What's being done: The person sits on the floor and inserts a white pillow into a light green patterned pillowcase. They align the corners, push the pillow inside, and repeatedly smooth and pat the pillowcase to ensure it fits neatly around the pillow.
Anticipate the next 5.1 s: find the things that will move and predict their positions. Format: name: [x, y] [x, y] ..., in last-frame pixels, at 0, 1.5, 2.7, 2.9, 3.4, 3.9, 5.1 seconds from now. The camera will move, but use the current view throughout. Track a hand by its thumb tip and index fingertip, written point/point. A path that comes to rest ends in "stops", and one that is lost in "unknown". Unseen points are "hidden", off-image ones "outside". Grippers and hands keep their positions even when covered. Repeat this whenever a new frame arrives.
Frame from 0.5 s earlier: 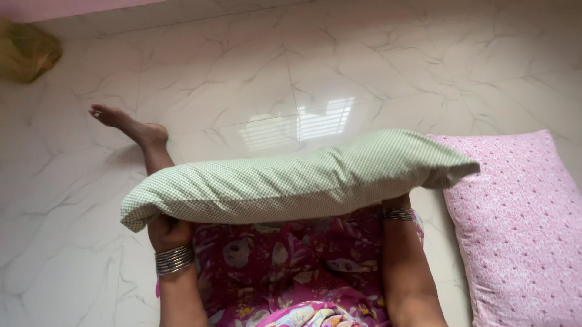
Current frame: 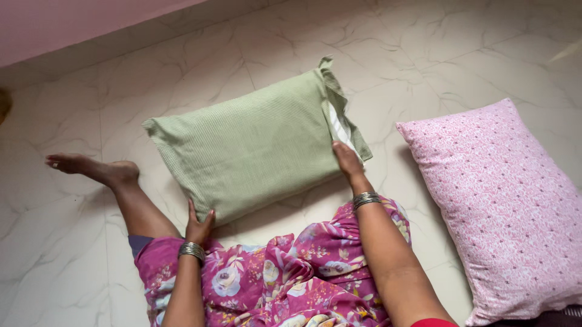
pillow in light green checked pillowcase: [255, 148] [280, 180] [276, 185] [276, 185] [269, 182] [283, 207] [271, 168]
left hand: [210, 206]/[186, 196] [259, 194]/[245, 177] [257, 201]/[242, 184] [245, 207]/[222, 194] [215, 222]/[186, 219] [176, 241]/[174, 223] [224, 222]/[193, 211]
right hand: [335, 144]/[335, 139] [264, 208]/[263, 183] [335, 162]/[359, 161] [341, 169]/[362, 175] [344, 164]/[349, 169] [390, 161]/[382, 142] [329, 164]/[356, 161]

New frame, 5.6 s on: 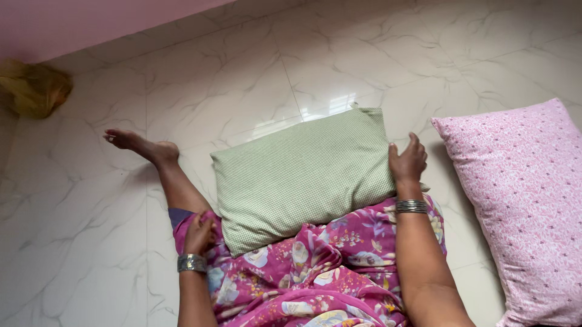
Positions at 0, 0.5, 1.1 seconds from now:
left hand: [215, 216]/[208, 205] [279, 178]/[267, 165] [269, 182]/[253, 167]
right hand: [386, 146]/[408, 134] [281, 186]/[279, 166] [339, 135]/[351, 124]

